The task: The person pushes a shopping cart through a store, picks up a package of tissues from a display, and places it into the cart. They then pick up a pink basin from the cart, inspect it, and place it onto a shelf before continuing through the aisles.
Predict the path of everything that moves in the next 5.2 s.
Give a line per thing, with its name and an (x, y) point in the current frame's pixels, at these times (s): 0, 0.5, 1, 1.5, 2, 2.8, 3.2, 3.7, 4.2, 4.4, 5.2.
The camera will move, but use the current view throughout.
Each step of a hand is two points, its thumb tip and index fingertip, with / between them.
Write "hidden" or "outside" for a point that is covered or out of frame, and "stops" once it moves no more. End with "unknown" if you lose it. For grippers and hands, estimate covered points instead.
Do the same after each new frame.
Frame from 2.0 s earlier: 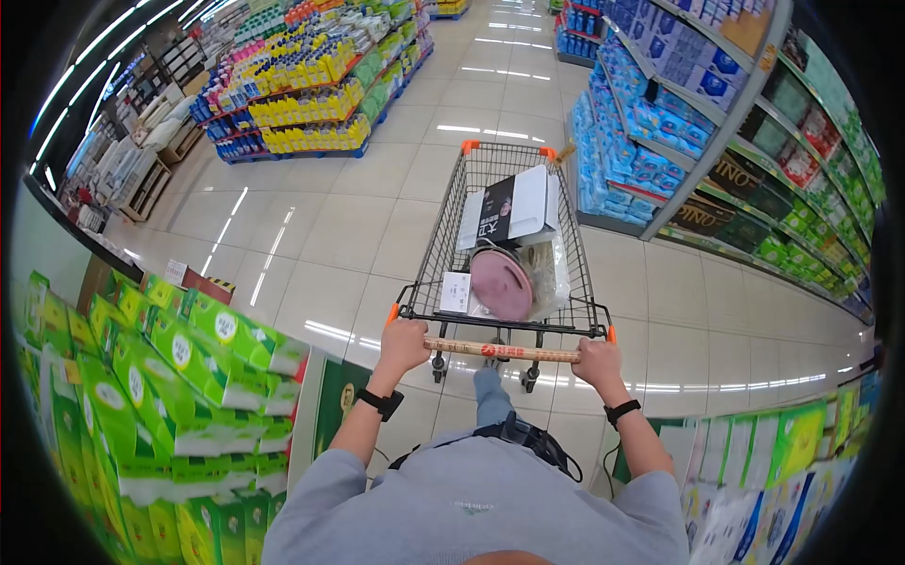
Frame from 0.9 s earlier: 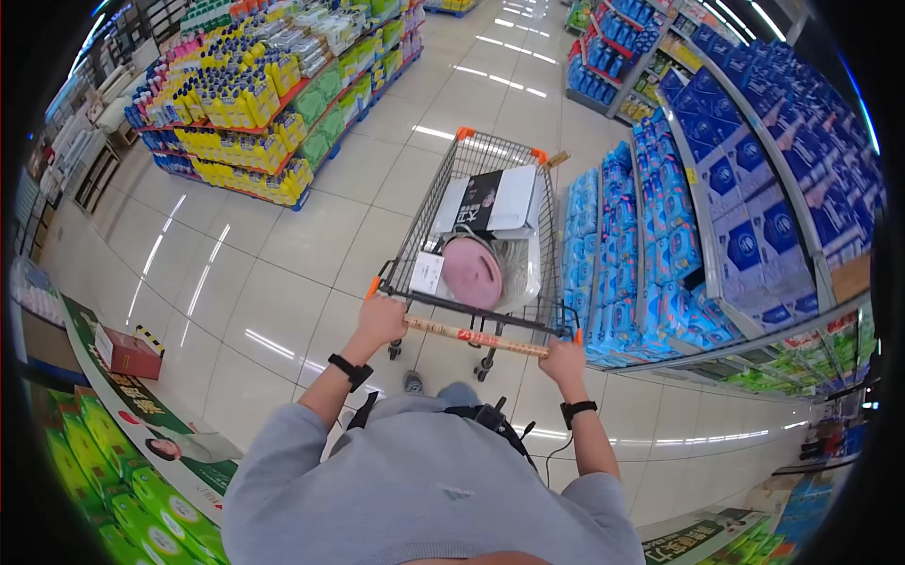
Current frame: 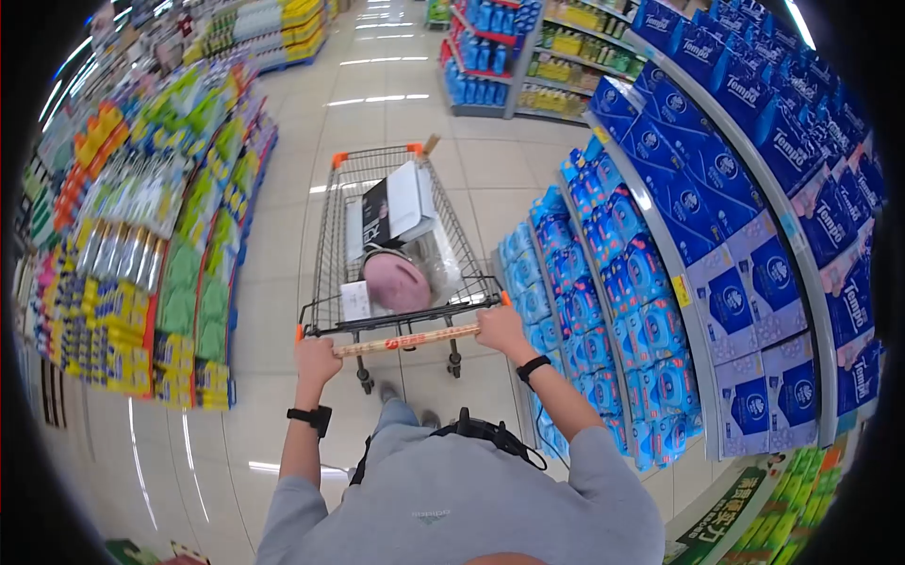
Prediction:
wire shopping cart with orange corners: (393, 254) (377, 141) (376, 86) (372, 56) (368, 35) (368, 16) (367, 10) (368, 3) outside outside outside
left hand: (333, 354)/(329, 353) (322, 215)/(319, 215) (323, 136)/(320, 135) (326, 87)/(325, 88) (333, 57)/(332, 57) (342, 31)/(341, 31) (343, 24)/(342, 24) (346, 14)/(345, 14) (348, 8)/(347, 8) (349, 5)/(349, 5) outside
right hand: (483, 329)/(486, 325) (444, 198)/(447, 194) (418, 125)/(420, 123) (401, 79)/(403, 78) (392, 53)/(394, 52) (389, 29)/(390, 29) (386, 21)/(387, 21) (383, 12)/(384, 11) (381, 5)/(382, 4) (381, 3)/(383, 2) outside

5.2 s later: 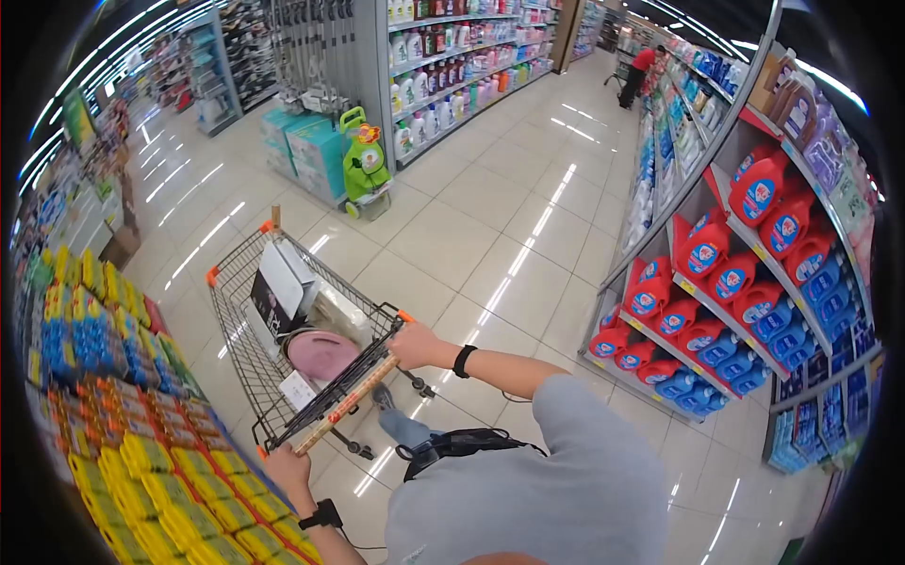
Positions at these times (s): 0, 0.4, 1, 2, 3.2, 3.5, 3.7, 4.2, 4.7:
wire shopping cart with orange corners: (304, 336) (242, 258) (203, 202) (188, 149) (186, 121) (187, 116) (187, 114) stops
left hand: (299, 455)/(295, 458) (228, 359)/(225, 361) (187, 269)/(185, 271) (169, 191)/(168, 192) (169, 150)/(167, 151) (169, 144)/(168, 144) (169, 142)/(168, 141) (169, 134)/(167, 134) (171, 129)/(170, 129)
right hand: (404, 358)/(403, 351) (323, 281)/(324, 277) (262, 214)/(264, 211) (219, 154)/(221, 152) (206, 124)/(207, 123) (204, 118)/(205, 117) (202, 117)/(204, 116) (199, 111)/(201, 110) (201, 107)/(201, 106)

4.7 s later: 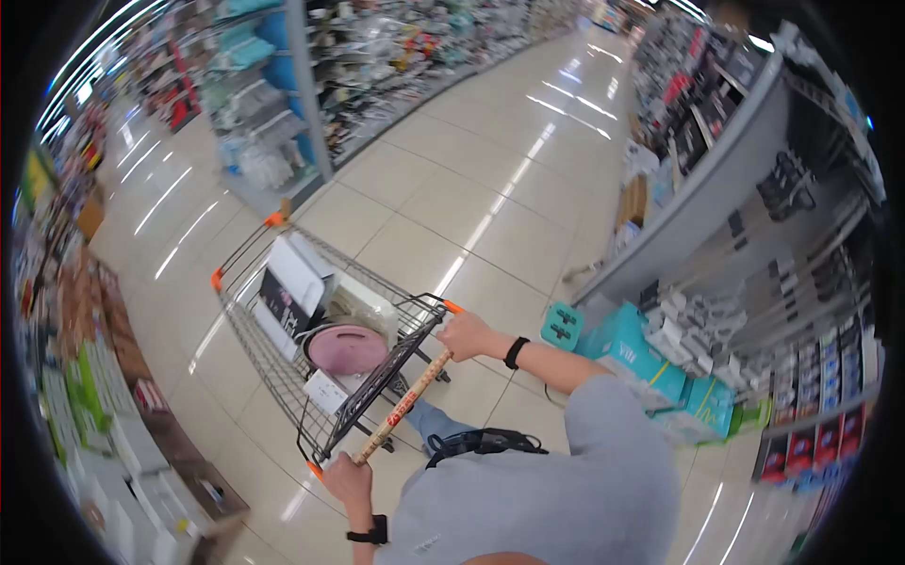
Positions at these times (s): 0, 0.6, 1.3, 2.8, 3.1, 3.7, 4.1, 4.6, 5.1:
wire shopping cart with orange corners: (322, 332) (255, 271) (154, 253) (108, 198) (107, 187) (108, 171) (108, 162) (108, 155) (108, 147)
left hand: (356, 463)/(351, 467) (265, 385)/(261, 386) (163, 331)/(160, 333) (104, 236)/(103, 236) (101, 225)/(101, 224) (99, 205)/(100, 204) (98, 191)/(98, 191) (98, 180)/(98, 180) (99, 171)/(99, 171)
right hand: (455, 349)/(453, 342) (337, 279)/(335, 275) (220, 241)/(220, 236) (139, 186)/(140, 184) (133, 178)/(134, 176) (127, 165)/(127, 163) (124, 157)/(125, 156) (123, 151)/(123, 150) (121, 145)/(121, 143)

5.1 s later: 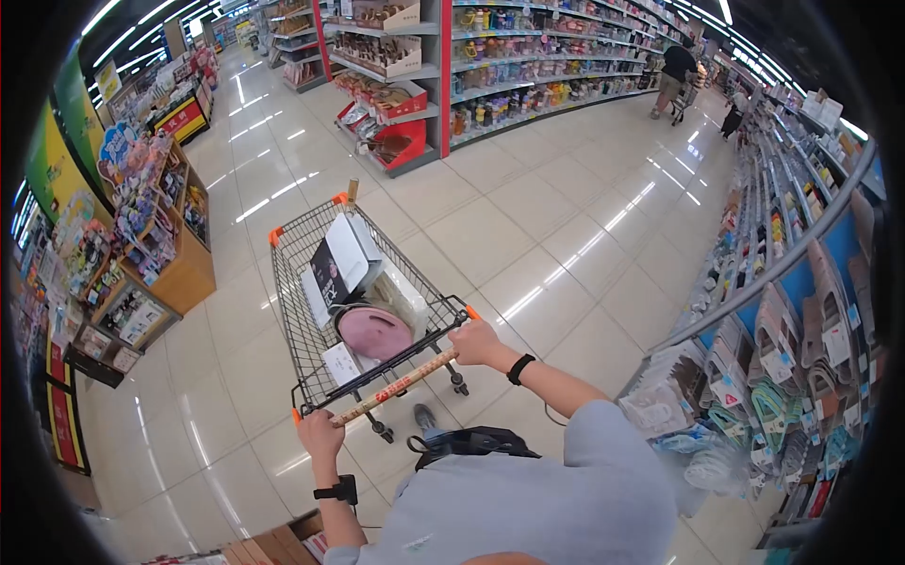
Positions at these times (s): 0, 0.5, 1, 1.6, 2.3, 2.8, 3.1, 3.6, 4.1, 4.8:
wire shopping cart with orange corners: (358, 308) (312, 220) (285, 166) (274, 126) (269, 99) (265, 87) (263, 81) (257, 76) (251, 72) (244, 65)
left hand: (334, 423)/(332, 419) (280, 305)/(279, 306) (261, 227)/(260, 228) (252, 167)/(250, 169) (252, 127)/(251, 127) (250, 110)/(249, 110) (248, 102)/(247, 101) (244, 91)/(244, 91) (238, 87)/(238, 87) (235, 77)/(235, 77)
right hand: (460, 351)/(461, 345) (387, 252)/(388, 248) (346, 185)/(348, 182) (319, 138)/(320, 136) (305, 105)/(306, 103) (295, 90)/(294, 89) (289, 84)/(289, 83) (280, 77)/(280, 76) (270, 73)/(271, 72) (262, 65)/(262, 65)

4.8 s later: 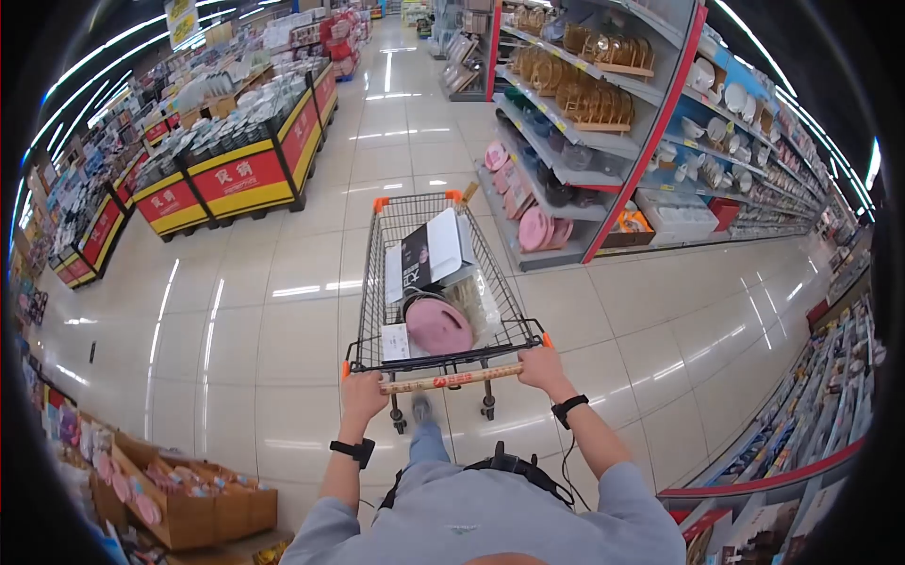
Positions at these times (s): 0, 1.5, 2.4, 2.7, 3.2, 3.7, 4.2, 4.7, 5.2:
wire shopping cart with orange corners: (434, 294) (409, 112) (422, 111) (424, 108) (422, 99) (421, 98) (422, 97) (436, 84) (436, 84)
round pink plastic board (basin): (438, 326) (438, 326) (414, 147) (408, 145) (409, 125) (432, 84) (478, 93) (483, 95) (491, 141)
left hand: (382, 384)/(380, 378) (363, 162)/(360, 161) (373, 140)/(368, 138) (373, 140)/(369, 137) (375, 136)/(371, 134) (376, 136)/(374, 135) (381, 130)/(377, 129) (439, 107)/(450, 122) (466, 137)/(471, 142)
right hand: (526, 369)/(526, 363) (423, 129)/(429, 130) (428, 150)/(431, 149) (411, 147)/(410, 146) (414, 131)/(416, 128) (440, 81)/(445, 81) (499, 86)/(500, 90) (495, 104)/(493, 99) (520, 145)/(514, 147)

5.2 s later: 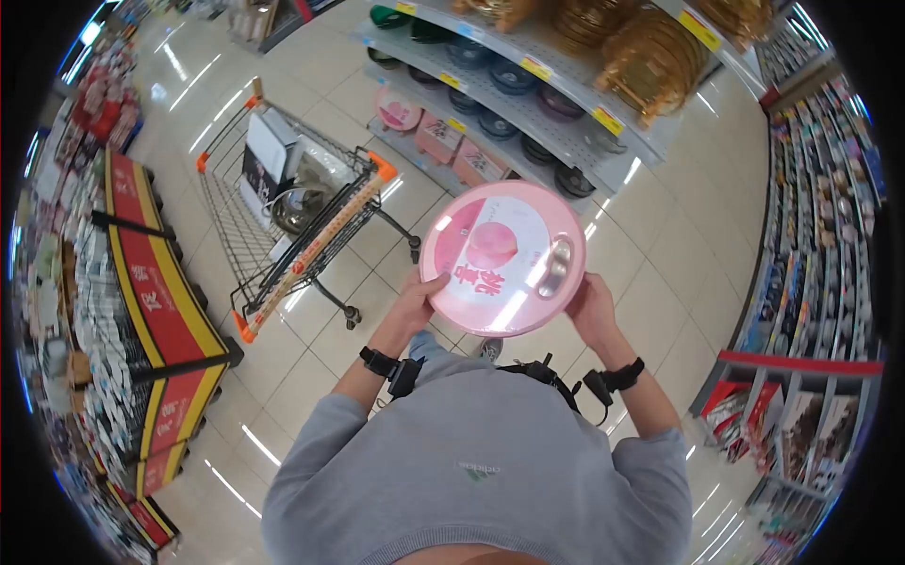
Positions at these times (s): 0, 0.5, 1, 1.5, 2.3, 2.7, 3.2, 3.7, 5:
wire shopping cart with orange corners: (290, 205) (286, 175) (239, 164) (265, 112) (306, 145) (296, 150) (280, 165) (278, 175) (238, 102)
round pink plastic board (basin): (502, 258) (505, 226) (428, 158) (398, 118) (427, 136) (433, 142) (433, 144) (435, 145) (335, 64)
left hand: (445, 272)/(448, 257) (353, 244)/(323, 222) (320, 240)/(300, 252) (302, 187)/(279, 195) (310, 167)/(296, 181) (291, 168)/(271, 187) (257, 189)/(234, 193) (251, 204)/(228, 209) (246, 205)/(231, 210)
right hand: (583, 267)/(560, 258) (533, 244)/(530, 227) (456, 166)/(451, 158) (413, 127)/(414, 122) (437, 138)/(438, 135) (443, 136)/(447, 137) (446, 136)/(451, 136) (447, 137)/(452, 137) (299, 94)/(311, 92)

